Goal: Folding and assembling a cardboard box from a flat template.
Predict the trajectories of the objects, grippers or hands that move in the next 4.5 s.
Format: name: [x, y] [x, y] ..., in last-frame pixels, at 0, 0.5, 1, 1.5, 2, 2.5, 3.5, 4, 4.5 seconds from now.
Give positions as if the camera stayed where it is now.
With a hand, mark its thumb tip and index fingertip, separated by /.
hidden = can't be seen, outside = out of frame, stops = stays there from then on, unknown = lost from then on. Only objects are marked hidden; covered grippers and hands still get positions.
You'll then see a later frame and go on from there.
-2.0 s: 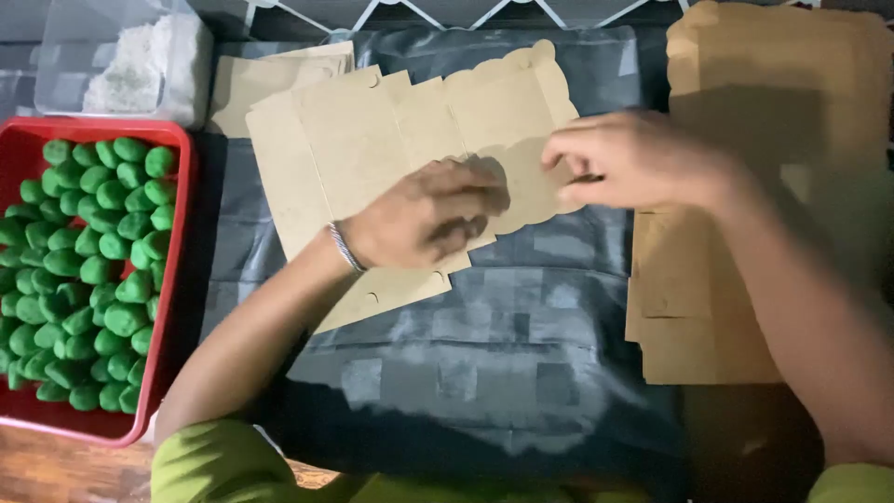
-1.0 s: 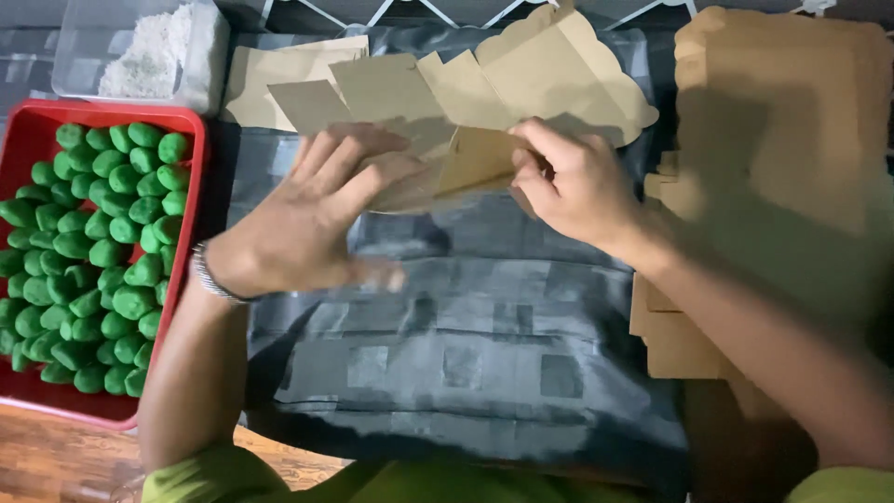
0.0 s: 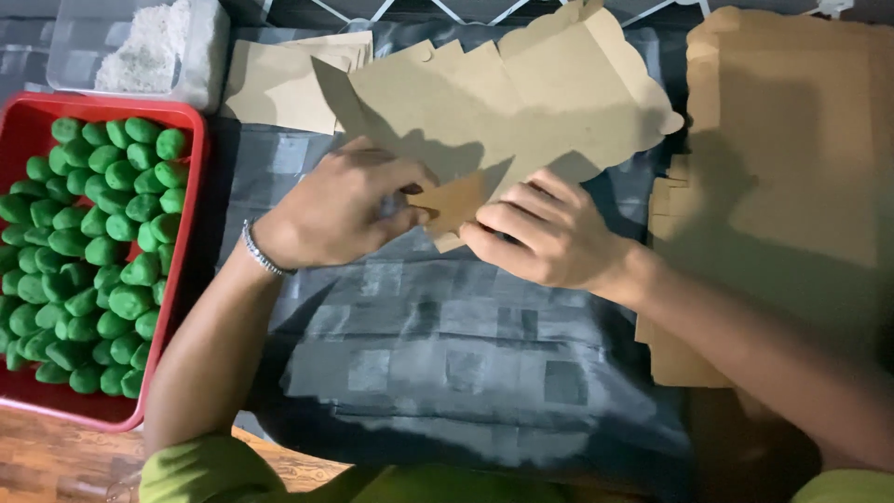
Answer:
brown cardboard box template: [489, 126] [526, 116] [536, 113] [539, 112] [538, 109] [539, 108] [516, 110] [522, 103] [512, 94]
left hand: [430, 212]/[423, 192] [462, 214]/[466, 207] [463, 198]/[479, 198] [468, 201]/[495, 197] [473, 204]/[494, 208] [466, 207]/[477, 200] [437, 233]/[441, 206] [474, 197]/[500, 166] [429, 120]/[453, 93]
right hand: [470, 216]/[476, 234] [494, 198]/[485, 217] [525, 190]/[514, 222] [519, 191]/[518, 219] [514, 190]/[515, 219] [493, 196]/[501, 205] [554, 185]/[510, 160] [579, 136]/[552, 128] [603, 129]/[590, 108]

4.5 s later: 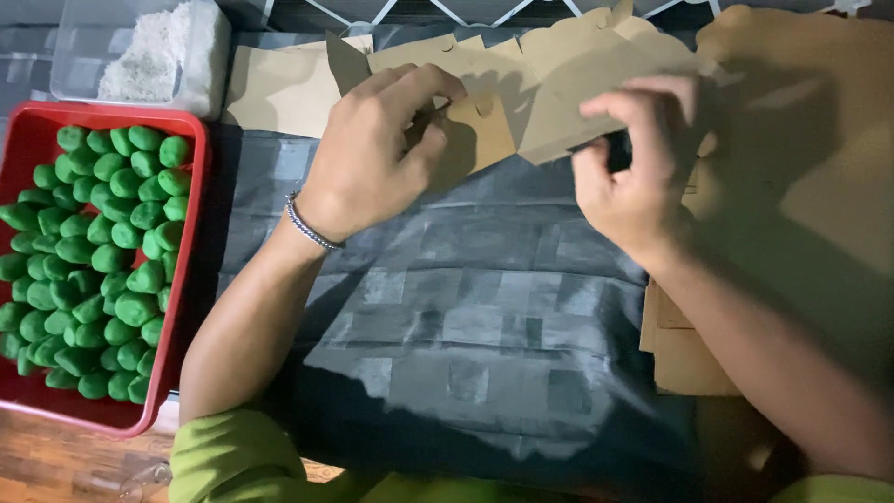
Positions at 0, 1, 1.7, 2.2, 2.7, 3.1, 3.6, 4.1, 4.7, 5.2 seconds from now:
brown cardboard box template: [514, 101] [502, 90] [491, 94] [489, 95] [488, 93] [487, 93] [494, 94] [502, 98] [496, 102] [493, 101]
left hand: [430, 128]/[454, 100] [444, 186]/[474, 167] [468, 198]/[495, 158] [480, 189]/[501, 174] [477, 168]/[485, 182] [474, 171]/[485, 182] [488, 163]/[486, 171] stops
right hand: [608, 134]/[595, 114] [581, 116]/[588, 115] [531, 160]/[512, 174] [519, 167]/[530, 164] [534, 157]/[522, 174] [529, 162]/[522, 176] [524, 167]/[517, 189] stops

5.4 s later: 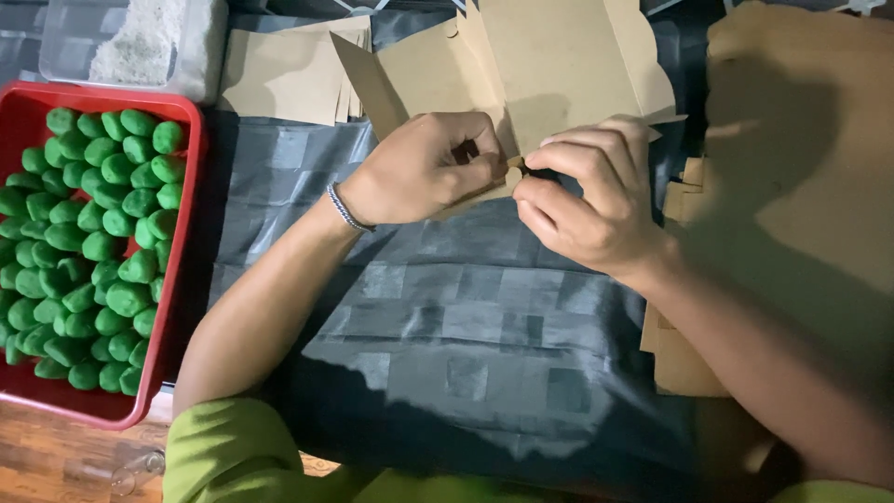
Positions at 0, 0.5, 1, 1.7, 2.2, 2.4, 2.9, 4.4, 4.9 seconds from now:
brown cardboard box template: [499, 92] [485, 92] [484, 94] [487, 95] [488, 95] [488, 96] [502, 107] [457, 111] [455, 123]
left hand: [493, 158]/[492, 165] [495, 161]/[499, 171] [482, 154]/[494, 165] [490, 163]/[498, 179] [487, 167]/[489, 179] [485, 168]/[482, 176] [449, 150]/[459, 139] [402, 82]/[403, 75] [391, 97]/[414, 38]
right hand: [530, 159]/[527, 191] [521, 162]/[525, 188] [507, 173]/[512, 195] [517, 163]/[527, 186] [510, 184]/[513, 183] [504, 191]/[511, 179] [556, 171]/[542, 177] [556, 143]/[566, 89] [587, 110]/[606, 63]

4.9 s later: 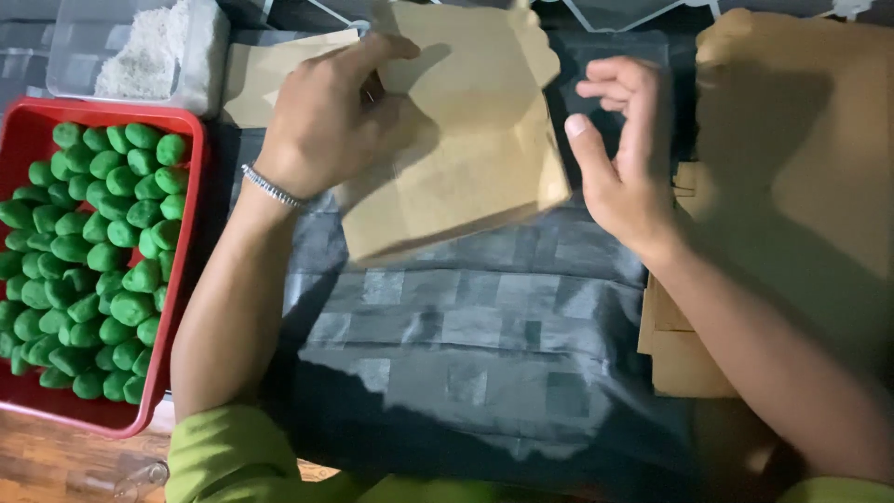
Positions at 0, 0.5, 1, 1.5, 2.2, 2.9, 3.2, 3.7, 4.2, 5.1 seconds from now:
brown cardboard box template: [450, 133] [421, 139] [436, 157] [456, 164] [436, 142] [418, 128] [417, 127] [409, 125] [395, 125] [397, 124]
left hand: [387, 109]/[408, 52] [346, 100]/[371, 16] [402, 259]/[423, 194] [470, 307]/[518, 205] [459, 240]/[489, 224] [428, 192]/[421, 200] [450, 182]/[457, 153] [458, 174]/[464, 153] [441, 160]/[428, 164] [486, 171]/[484, 173]
right hand: [577, 119]/[594, 73] [510, 239]/[509, 196] [534, 169]/[548, 184] [552, 154]/[564, 141] [532, 212]/[529, 140] [525, 162]/[537, 155] [522, 168]/[524, 162] [517, 196]/[521, 156] [519, 209]/[503, 191] [522, 167]/[522, 182]

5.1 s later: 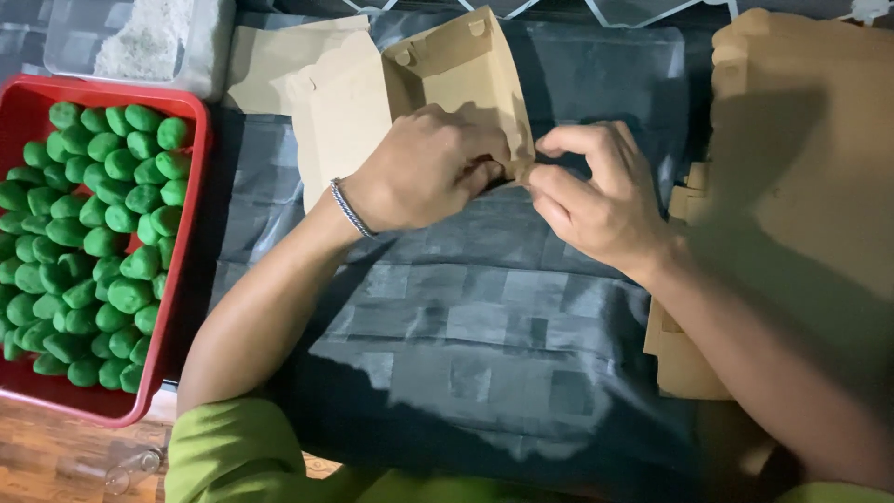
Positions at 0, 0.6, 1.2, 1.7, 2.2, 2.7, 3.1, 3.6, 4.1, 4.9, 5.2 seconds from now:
left hand: [496, 166]/[494, 167] [496, 161]/[504, 163] [497, 165]/[503, 169] [494, 166]/[499, 173] [498, 170]/[508, 170] [503, 185]/[518, 180] [494, 188]/[497, 175] [488, 187]/[482, 186] [489, 183]/[478, 182] [488, 167]/[472, 169] [494, 176]/[478, 173]
right hand: [534, 162]/[533, 178] [543, 162]/[535, 189] [544, 157]/[539, 191] [539, 160]/[538, 198] [539, 160]/[540, 192] [538, 156]/[542, 181] [533, 165]/[531, 160] [526, 168]/[537, 168] [521, 161]/[538, 157] [518, 171]/[539, 163] [518, 170]/[530, 165]

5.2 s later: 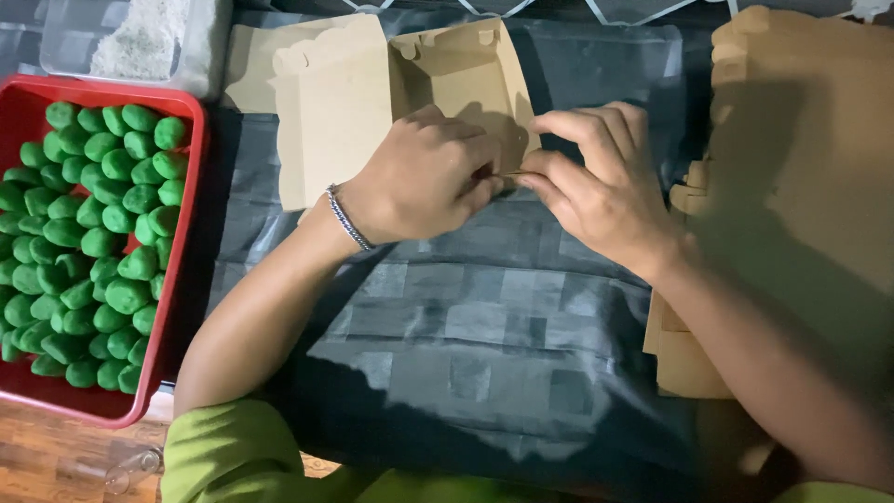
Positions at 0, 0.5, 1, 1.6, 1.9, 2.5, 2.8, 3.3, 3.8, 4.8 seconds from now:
left hand: [494, 175]/[477, 171] [490, 165]/[471, 183] [503, 167]/[492, 175] [509, 169]/[497, 184] [506, 180]/[495, 191] [496, 171]/[479, 183] [504, 169]/[486, 179] [501, 182]/[484, 183] [499, 191]/[484, 186] [502, 157]/[505, 169]
right hand: [518, 169]/[530, 163] [510, 177]/[527, 174] [521, 165]/[532, 180] [516, 174]/[533, 184] [518, 174]/[513, 182] [534, 160]/[508, 176] [539, 163]/[515, 173] [525, 165]/[525, 167] [524, 163]/[516, 157] [524, 161]/[531, 170]

